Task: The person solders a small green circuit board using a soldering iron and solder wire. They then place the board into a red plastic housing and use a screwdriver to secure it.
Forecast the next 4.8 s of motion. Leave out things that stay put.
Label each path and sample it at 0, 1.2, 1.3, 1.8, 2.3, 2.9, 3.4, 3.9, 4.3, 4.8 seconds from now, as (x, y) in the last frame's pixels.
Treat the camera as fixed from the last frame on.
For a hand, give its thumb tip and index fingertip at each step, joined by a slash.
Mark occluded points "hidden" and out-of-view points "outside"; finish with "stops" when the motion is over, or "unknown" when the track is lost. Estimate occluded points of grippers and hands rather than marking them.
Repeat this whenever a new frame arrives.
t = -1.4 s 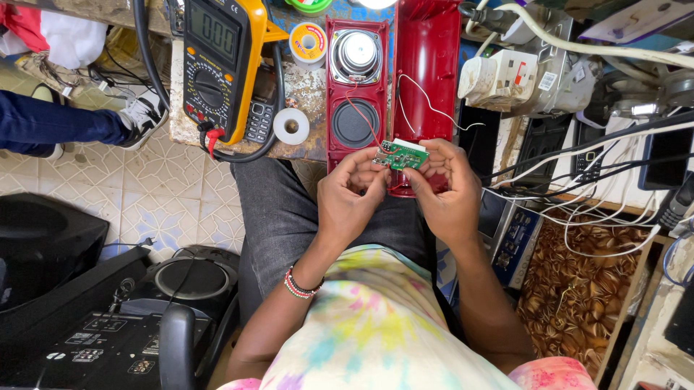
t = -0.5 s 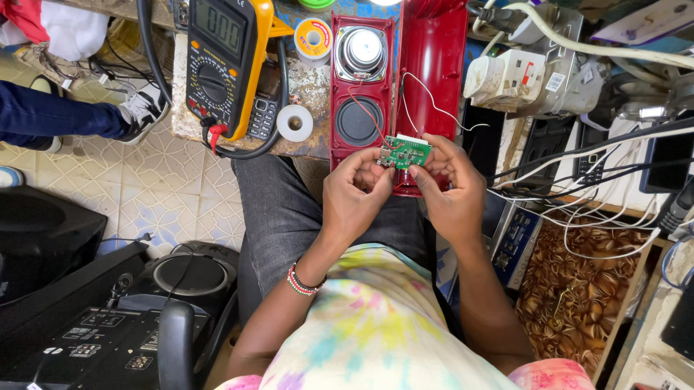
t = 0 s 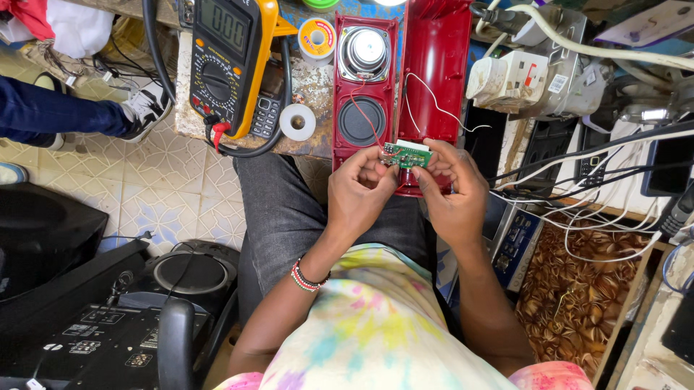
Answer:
small green circuit board: (407, 155) (459, 139) (458, 137) (452, 141) (450, 141) (441, 142) (450, 146) (446, 148) (419, 162) (424, 169)
left hand: (394, 170)/(389, 156) (293, 184)/(302, 174) (286, 186)/(293, 176) (320, 186)/(326, 175) (321, 185)/(329, 175) (322, 187)/(329, 177) (316, 185)/(318, 171) (346, 182)/(354, 167) (408, 160)/(415, 148) (401, 156)/(414, 146)
right hand: (417, 167)/(431, 137) (472, 143)/(480, 122) (471, 141)/(480, 119) (463, 143)/(473, 121) (462, 145)/(471, 123) (452, 153)/(461, 129) (464, 155)/(476, 133) (460, 161)/(471, 135) (435, 179)/(433, 169) (410, 196)/(443, 140)

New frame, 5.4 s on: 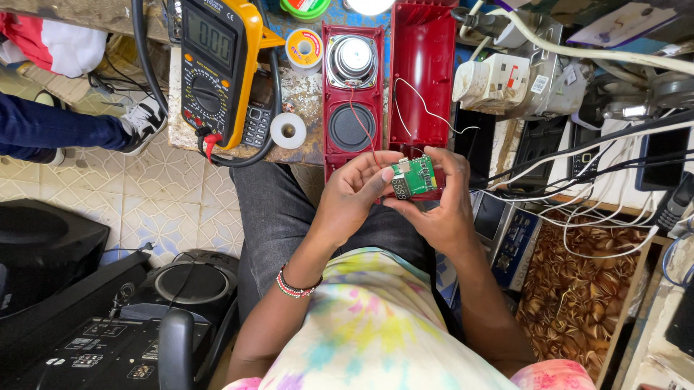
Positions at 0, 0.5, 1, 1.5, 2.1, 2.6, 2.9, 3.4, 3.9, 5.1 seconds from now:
small green circuit board: (413, 177) (453, 152) (455, 149) (452, 160) (448, 154) (445, 153) (443, 154) (442, 149) (444, 153) (437, 153)
red housing panel with speakers: (352, 113) (352, 113) (352, 113) (352, 114) (351, 114) (349, 115) (349, 114) (344, 118) (341, 126) (341, 126)
left hand: (390, 172)/(397, 154) (325, 179)/(340, 164) (355, 233)/(367, 226) (339, 201)/(343, 176) (329, 192)/(340, 176) (342, 191)/(346, 176) (339, 185)/(344, 174) (327, 177)/(334, 175) (306, 199)/(287, 168) (399, 176)/(380, 141)
right hand: (387, 203)/(433, 144) (473, 157)/(448, 138) (494, 146)/(449, 151) (502, 158)/(474, 188) (493, 152)/(457, 185) (486, 154)/(446, 176) (479, 150)/(435, 173) (480, 141)/(430, 166) (437, 163)/(428, 153) (430, 164)/(435, 147)

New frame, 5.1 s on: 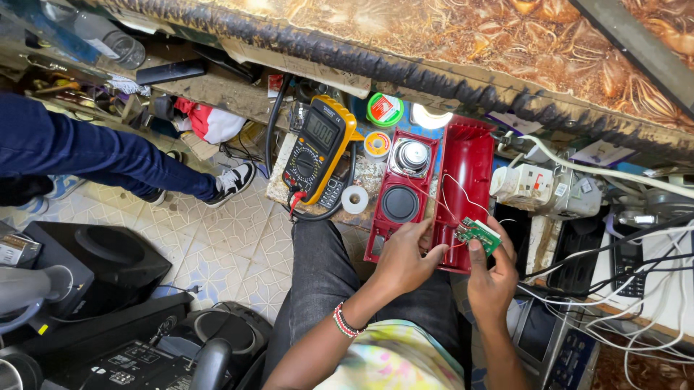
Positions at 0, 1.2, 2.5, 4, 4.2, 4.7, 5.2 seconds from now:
small green circuit board: (478, 235) (475, 240) (489, 233) (456, 238) (450, 239) (413, 258) (420, 257)
hollow red housing shell: (463, 193) (448, 198) (458, 192) stops
left hand: (444, 249)/(430, 219) (424, 261)/(419, 220) (423, 256)/(424, 225) (362, 234)/(403, 249) stops
right hand: (472, 243)/(477, 231) (473, 248)/(467, 234) (490, 232)/(482, 223) (463, 250)/(469, 238) (464, 252)/(464, 244) (425, 267)/(422, 268) (427, 261)/(425, 252)

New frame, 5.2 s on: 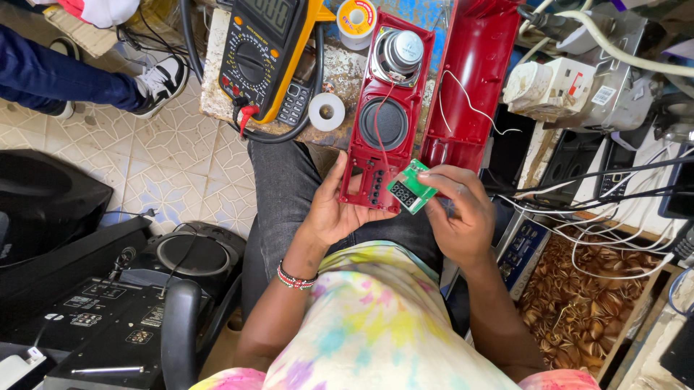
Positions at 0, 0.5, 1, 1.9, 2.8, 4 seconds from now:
small green circuit board: (413, 185) (438, 156) (413, 171) (405, 177) (380, 177) (379, 177)
right hand: (422, 189)/(420, 180) (449, 165)/(455, 152) (430, 190)/(431, 171) (415, 192)/(428, 166) (387, 193)/(398, 191) (384, 201)/(375, 165)

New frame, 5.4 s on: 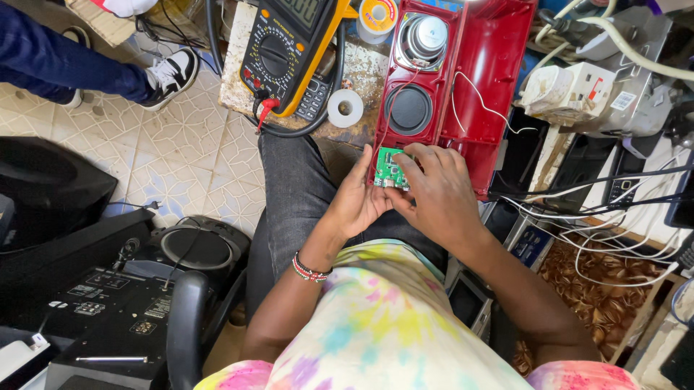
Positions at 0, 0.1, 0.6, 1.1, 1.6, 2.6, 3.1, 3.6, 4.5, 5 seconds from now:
small green circuit board: (393, 169) (392, 169) (394, 168) (397, 169) (392, 162) (394, 160) (395, 161) (396, 162) (393, 196) (393, 196)
left hand: (370, 144)/(404, 156) (371, 144)/(405, 158) (392, 170)/(392, 162) (398, 170)/(395, 145) (390, 162)/(380, 157) (390, 160)/(377, 158) (389, 160)/(386, 160) (394, 167)/(381, 158) (258, 178)/(266, 132) unknown
right hand: (390, 188)/(396, 153) (388, 188)/(396, 152) (388, 191)/(397, 155) (402, 201)/(403, 148) (437, 195)/(479, 156) (395, 188)/(404, 151) (393, 182)/(404, 150) (396, 185)/(409, 146) (548, 124)/(569, 80) unknown

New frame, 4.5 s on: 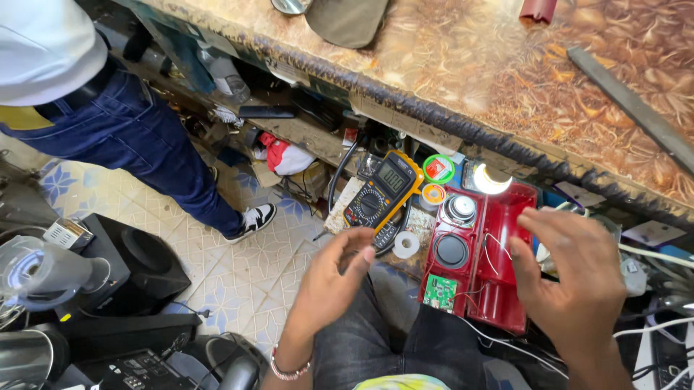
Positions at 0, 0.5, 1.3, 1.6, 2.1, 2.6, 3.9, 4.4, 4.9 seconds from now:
large dark curved cover: (347, 16) (347, 16) outside (368, 12) (356, 10) stops
left hand: (371, 249)/(373, 234) (316, 19)/(298, 15) (311, 19)/(316, 16) (322, 22)/(317, 15) (303, 46)/(308, 25) (303, 51)/(310, 35) stops
right hand: (513, 237)/(519, 221) outside outside outside (411, 4)/(404, 2) outside outside (403, 0)/outside outside

